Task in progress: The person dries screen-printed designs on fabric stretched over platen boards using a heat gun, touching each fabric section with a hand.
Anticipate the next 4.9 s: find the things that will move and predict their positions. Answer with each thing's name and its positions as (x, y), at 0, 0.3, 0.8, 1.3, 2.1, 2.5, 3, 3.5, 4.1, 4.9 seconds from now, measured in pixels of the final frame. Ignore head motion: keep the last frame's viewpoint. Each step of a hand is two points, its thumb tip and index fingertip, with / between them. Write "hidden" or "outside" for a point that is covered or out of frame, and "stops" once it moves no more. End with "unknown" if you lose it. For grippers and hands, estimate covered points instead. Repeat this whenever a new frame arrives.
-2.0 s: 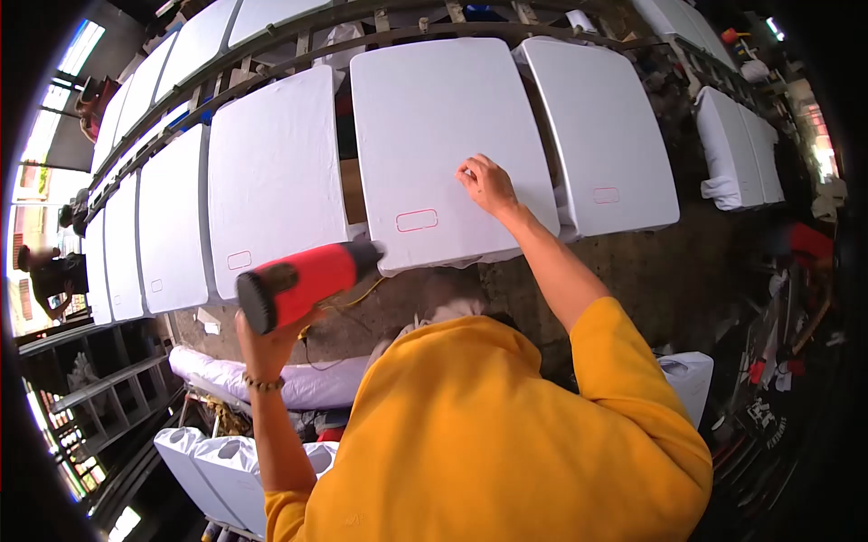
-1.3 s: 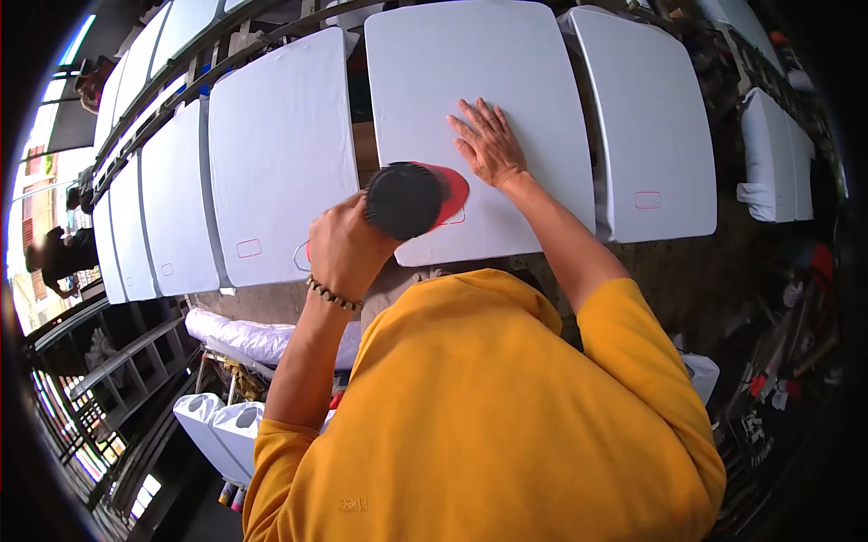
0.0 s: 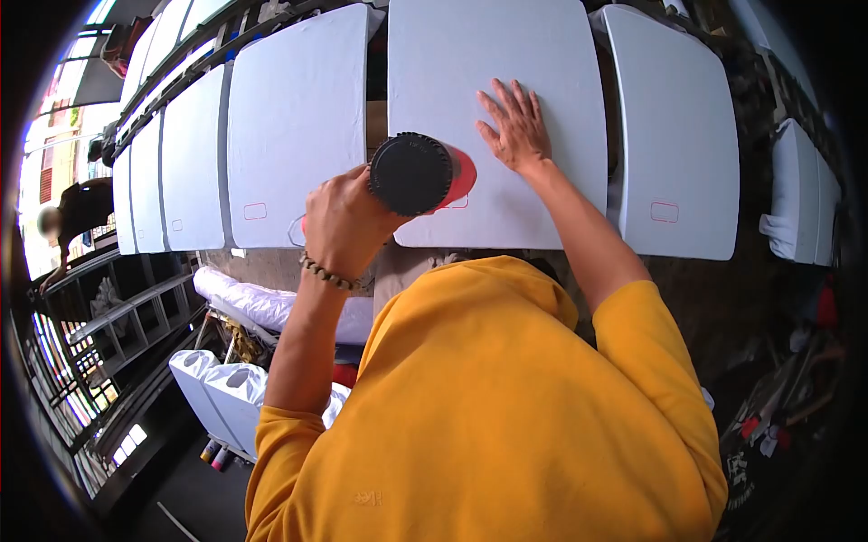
red and black heat gun: (419, 178) (362, 188) (384, 195) (402, 201) (405, 211) (436, 189) (407, 204) (359, 201) (188, 261) (191, 216)
left hand: (427, 208)/(392, 185) (370, 218)/(342, 202) (394, 228)/(360, 209) (404, 231)/(373, 214) (408, 242)/(376, 220) (439, 223)/(409, 197) (411, 231)/(381, 212) (371, 232)/(340, 214) (204, 285)/(184, 269) (197, 243)/(189, 231)

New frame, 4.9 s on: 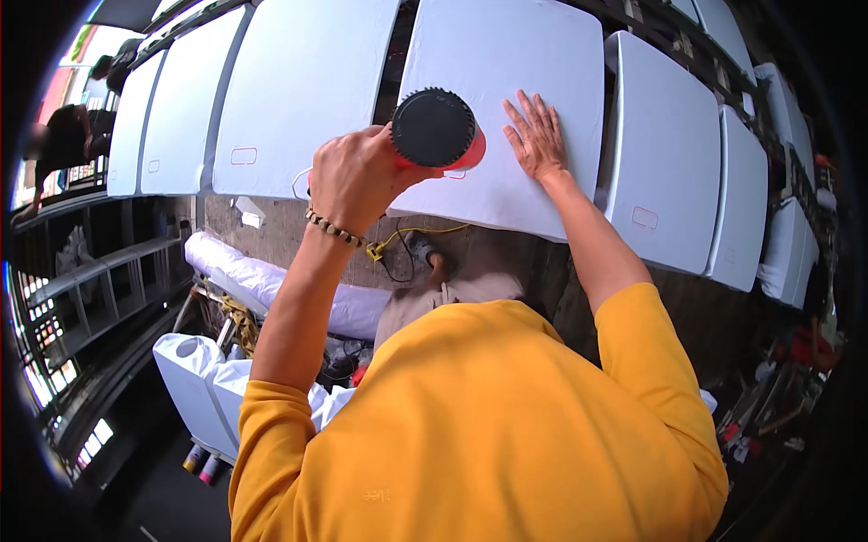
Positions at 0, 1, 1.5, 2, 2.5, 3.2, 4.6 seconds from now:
red and black heat gun: (437, 133) (385, 124) (425, 133) (430, 142) (438, 126) (402, 117) (363, 134)
left hand: (439, 178)/(404, 154) (391, 163)/(361, 148) (439, 175)/(400, 155) (416, 176)/(395, 166) (443, 162)/(406, 145) (405, 155)/(377, 138) (369, 170)/(340, 156)

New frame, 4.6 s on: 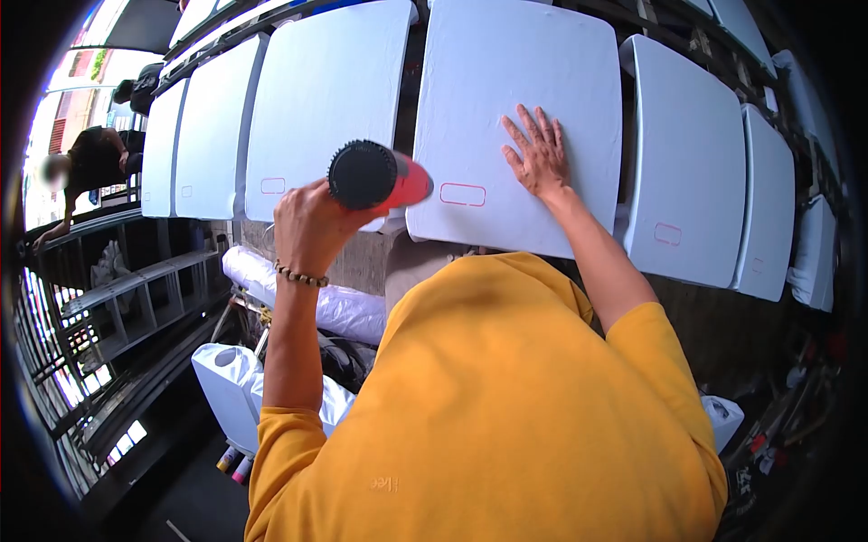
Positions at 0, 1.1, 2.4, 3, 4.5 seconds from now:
red and black heat gun: (376, 178) (460, 185) (411, 170) (408, 176) (351, 182)
left hand: (384, 213)/(356, 200) (457, 221)/(429, 201) (412, 193)/(386, 173) (403, 192)/(382, 180) (358, 210)/(325, 191)
right hand: (507, 148)/(505, 118) (508, 145)/(505, 118) (501, 148)/(499, 125) (489, 164)/(496, 127) (498, 168)/(499, 140)

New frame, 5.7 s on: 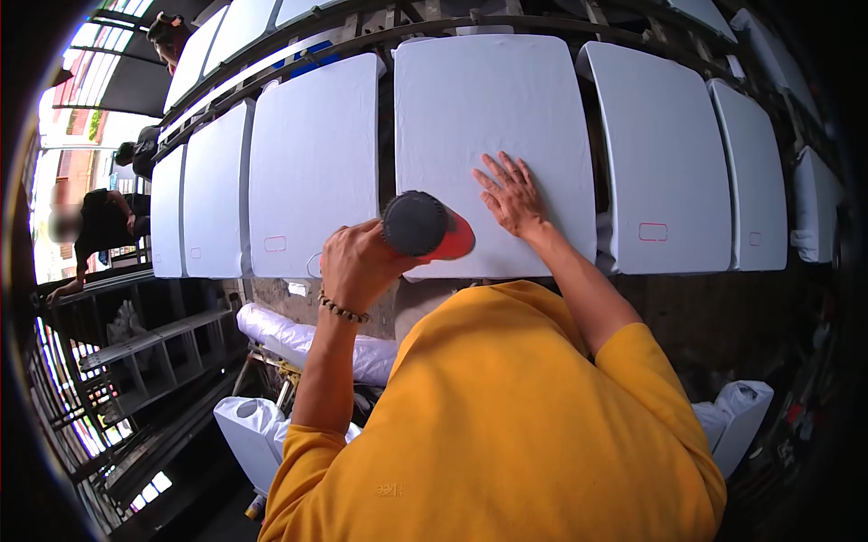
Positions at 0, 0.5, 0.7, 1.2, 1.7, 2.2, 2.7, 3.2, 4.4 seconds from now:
red and black heat gun: (425, 228) (367, 238) (371, 229) (416, 218) (420, 233) (364, 240) (414, 230) (245, 274) (225, 237)
left hand: (424, 256)/(402, 238) (373, 265)/(348, 249) (377, 253)/(353, 240) (420, 245)/(396, 229) (419, 256)/(396, 244) (367, 265)/(343, 252) (405, 255)/(382, 236) (246, 293)/(230, 269) (228, 256)/(218, 247)
right hand: (484, 194)/(475, 170) (483, 195)/(474, 170) (484, 195)/(475, 170) (484, 194)/(475, 169) (484, 195)/(476, 170) (483, 195)/(474, 170) (479, 196)/(475, 173) (446, 194)/(444, 181) (297, 194)/(292, 174)

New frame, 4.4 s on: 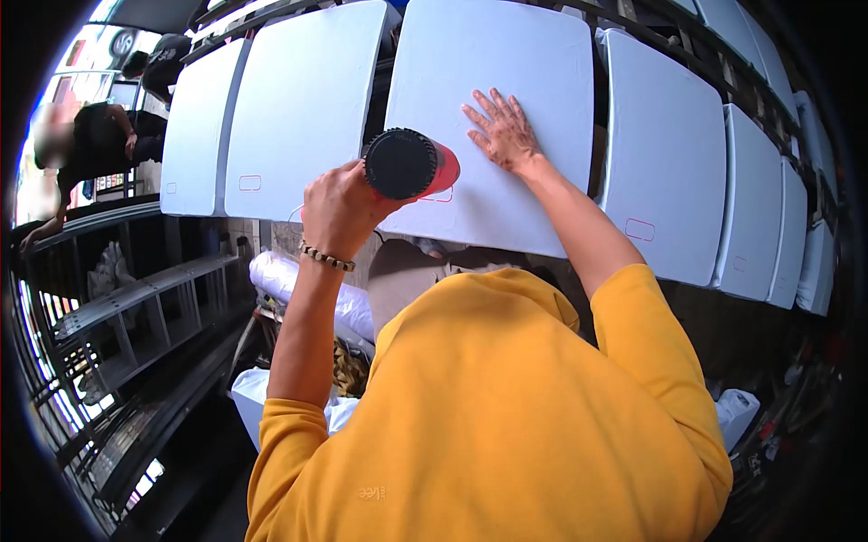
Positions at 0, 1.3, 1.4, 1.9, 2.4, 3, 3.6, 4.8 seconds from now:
red and black heat gun: (410, 165) (377, 164) (397, 167) (379, 164) (343, 181) (391, 187) (415, 174) (373, 166)
left hand: (413, 198)/(385, 178) (382, 189)/(356, 179) (397, 194)/(373, 181) (383, 190)/(355, 181) (349, 207)/(323, 196) (389, 212)/(364, 198) (407, 200)/(383, 185) (376, 192)/(350, 178)

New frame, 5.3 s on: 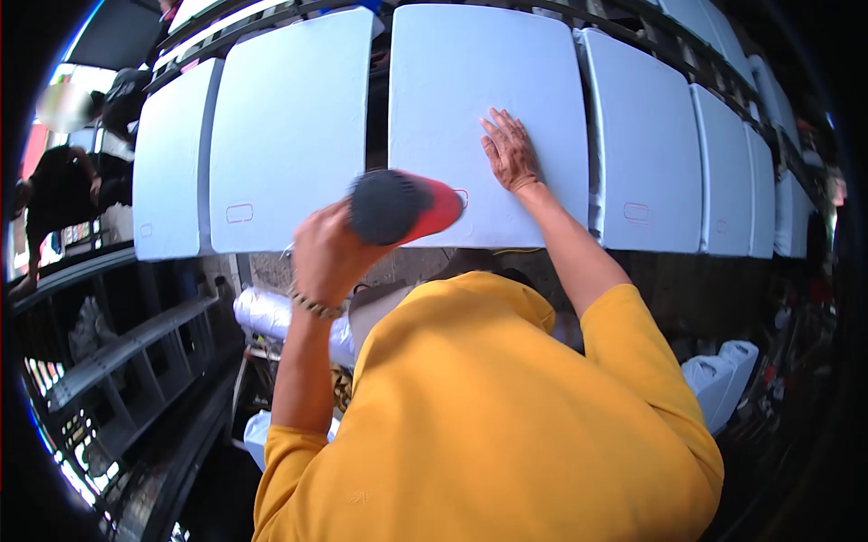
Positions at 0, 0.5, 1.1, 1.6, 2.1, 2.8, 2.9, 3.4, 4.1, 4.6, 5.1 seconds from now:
red and black heat gun: (403, 209) (143, 304) (174, 237) (187, 208) (184, 208) (159, 219) (162, 217) (159, 221) (189, 208) (160, 219) (165, 227)
left hand: (403, 234)/(378, 214) (141, 323)/(124, 305) (178, 259)/(169, 248) (184, 225)/(173, 214) (181, 227)/(171, 219) (162, 237)/(152, 230) (165, 235)/(153, 226) (161, 240)/(150, 231) (187, 226)/(175, 216) (162, 235)/(151, 230) (167, 246)/(156, 236)
right hand: (483, 139)/(480, 119) (395, 179)/(413, 162) (267, 162)/(262, 138) unknown

